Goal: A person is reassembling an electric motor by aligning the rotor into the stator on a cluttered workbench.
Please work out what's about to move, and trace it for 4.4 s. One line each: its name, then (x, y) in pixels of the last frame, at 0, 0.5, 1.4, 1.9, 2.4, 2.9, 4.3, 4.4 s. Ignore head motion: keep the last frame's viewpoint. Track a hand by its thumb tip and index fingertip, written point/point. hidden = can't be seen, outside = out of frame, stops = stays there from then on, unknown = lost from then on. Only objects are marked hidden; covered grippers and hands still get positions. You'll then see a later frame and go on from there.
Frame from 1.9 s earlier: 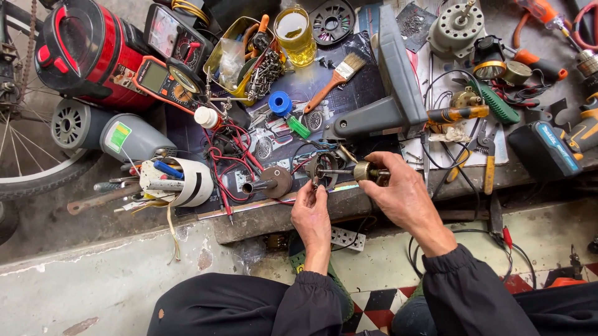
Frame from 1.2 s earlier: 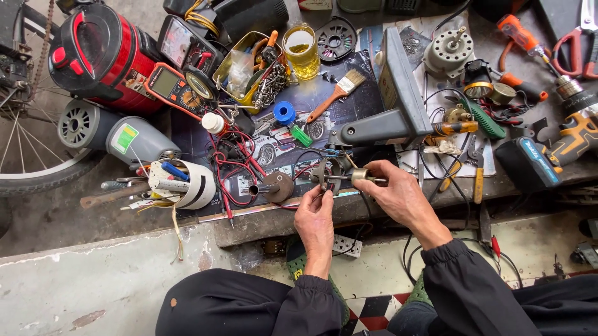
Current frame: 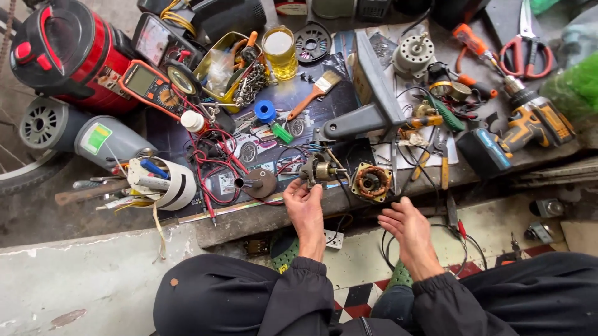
metal rotor with shaft: (322, 171) (320, 173) (322, 174) (323, 171) (325, 172) (328, 173) (345, 175) (347, 175)
grey metal motor end cap: (309, 171) (308, 171) (314, 172) (316, 168) (318, 169) (319, 172) (327, 173) (329, 173)
motor stator with copper windings: (371, 182) (371, 182) (370, 184) (370, 181) (371, 179) (367, 176) (374, 169) (375, 170)
left hand: (320, 188)/(299, 181) (314, 189)/(308, 183) (305, 170)/(310, 179) (306, 168)/(312, 175) (312, 168)/(318, 173) (315, 168)/(321, 172) (337, 173)/(327, 168) (339, 172)/(329, 167)
right hand: (406, 198)/(394, 205) (400, 198)/(388, 206) (393, 186)/(375, 201) (392, 180)/(372, 195) (387, 174)/(376, 189) (370, 172)/(378, 188) (359, 168)/(395, 177) (358, 168)/(395, 176)

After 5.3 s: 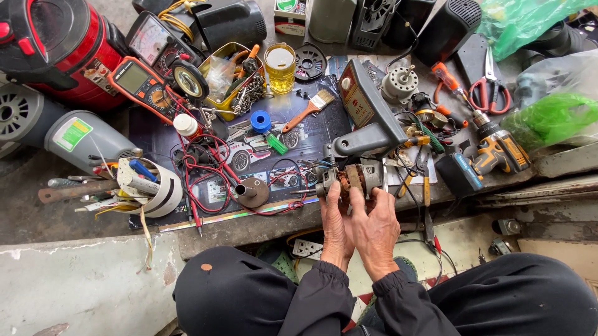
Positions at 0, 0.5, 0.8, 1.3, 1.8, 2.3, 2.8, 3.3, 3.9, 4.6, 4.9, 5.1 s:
left hand: (339, 180)/(332, 177) (334, 182)/(335, 180) (329, 184)/(337, 183) (324, 182)/(337, 183) (327, 181)/(334, 180) (329, 176)/(320, 171) (339, 178)/(331, 171) (341, 181)/(337, 177) (341, 168)/(335, 171) (345, 170)/(339, 171) stops
right hand: (352, 191)/(371, 192) (364, 190)/(367, 193) (359, 187)/(364, 187) (356, 185)/(375, 163) (352, 180)/(354, 166) (353, 173)/(345, 167) (356, 185)/(364, 170) (360, 187)/(369, 172) (355, 168)/(356, 163) (362, 172)/(358, 168) (361, 173)/(361, 171) (360, 174)/(363, 173)

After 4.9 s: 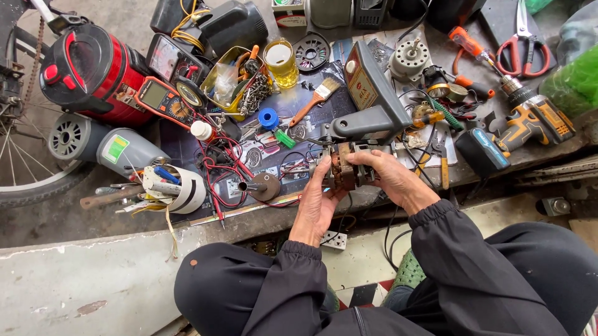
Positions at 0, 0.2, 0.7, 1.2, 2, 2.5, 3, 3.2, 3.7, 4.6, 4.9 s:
left hand: (329, 156)/(335, 157) (332, 157)/(336, 158) (345, 160)/(334, 170) (350, 162)/(341, 163) (334, 150)/(340, 157) (353, 157)/(341, 160) (348, 158)/(340, 164) (348, 162)/(338, 162) (348, 160)/(339, 163) (348, 161)/(340, 168) (314, 149)/(333, 154)
right hand: (345, 161)/(353, 158) (345, 161)/(355, 159) (352, 140)/(349, 152) (358, 147)/(361, 148) (354, 151)/(358, 148) (359, 146)/(362, 143) (362, 153)/(364, 146) (356, 155)/(361, 142) (355, 144)/(358, 143) (341, 143)/(343, 144) (340, 147)/(348, 149)

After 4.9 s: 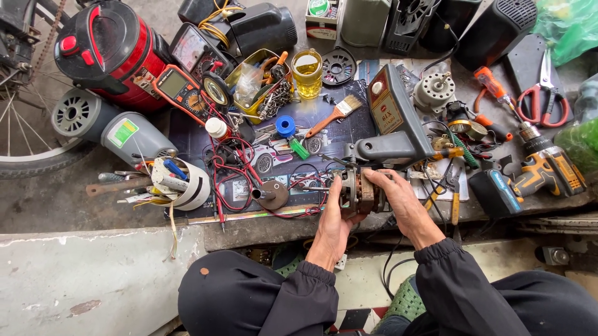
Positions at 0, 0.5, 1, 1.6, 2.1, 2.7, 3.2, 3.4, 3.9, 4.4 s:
grey metal motor end cap: (345, 189) (341, 186) (343, 180) (335, 178) (345, 181) (341, 183) (337, 181) stops
motor stator with copper windings: (365, 189) (359, 186) (359, 180) (358, 171) (362, 185) (357, 185) (353, 182) stops
left hand: (341, 171)/(354, 177) (335, 170)/(348, 176) (349, 168)/(351, 179) (334, 152)/(342, 173) (360, 179)/(355, 185) (341, 170)/(350, 177) (337, 172)/(341, 175) stops
right hand: (363, 171)/(367, 173) (369, 147)/(360, 162) (380, 145)/(370, 153) (401, 136)/(372, 141) (367, 171)/(368, 173) (358, 174)/(363, 170) (350, 177)/(362, 162) (350, 177)/(362, 163) stops

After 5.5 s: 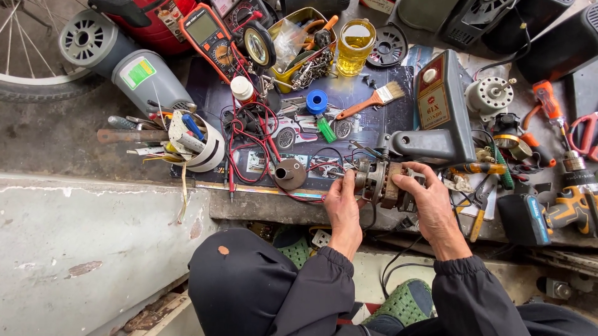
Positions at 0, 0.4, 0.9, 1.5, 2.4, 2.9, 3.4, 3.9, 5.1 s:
grey metal motor end cap: (370, 179) (376, 179) (384, 179) (369, 175) (365, 173) (367, 172) (372, 172) (374, 172) (367, 173)
motor stator with copper windings: (394, 185) (397, 183) (407, 181) (390, 180) (384, 179) (387, 179) (391, 178) (390, 177) (386, 177)
left hand: (349, 174)/(354, 181) (353, 171)/(357, 177) (355, 164)/(364, 175) (385, 182)/(354, 173) (393, 177)/(345, 177) (396, 174)/(350, 173) (398, 176)/(354, 173) (400, 169)/(352, 173) (385, 170)/(344, 178)
right hand: (393, 176)/(403, 163) (400, 173)/(406, 161) (414, 172)/(414, 161) (392, 170)/(399, 159) (402, 173)/(410, 168) (414, 167)/(413, 167) (425, 171)/(421, 165) (391, 199)/(417, 159) (384, 199)/(406, 158)

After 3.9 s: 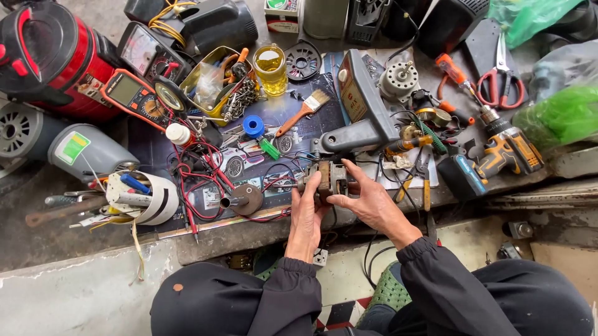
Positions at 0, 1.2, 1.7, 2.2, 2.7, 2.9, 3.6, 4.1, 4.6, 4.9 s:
left hand: (323, 172)/(295, 186) (315, 176)/(292, 192) (327, 183)/(302, 184) (314, 173)/(305, 176) (313, 175)/(305, 179) (315, 172)/(306, 177) (315, 180)/(302, 185) (317, 177)/(296, 189) stops
right hand: (328, 200)/(344, 157) (324, 202)/(336, 159) (315, 202)/(327, 155) (320, 201)/(329, 159) (323, 196)/(330, 155) (329, 198)/(332, 157) (327, 202)/(329, 158) (315, 207)/(323, 159) (337, 182)/(343, 177) (337, 178)/(343, 176)

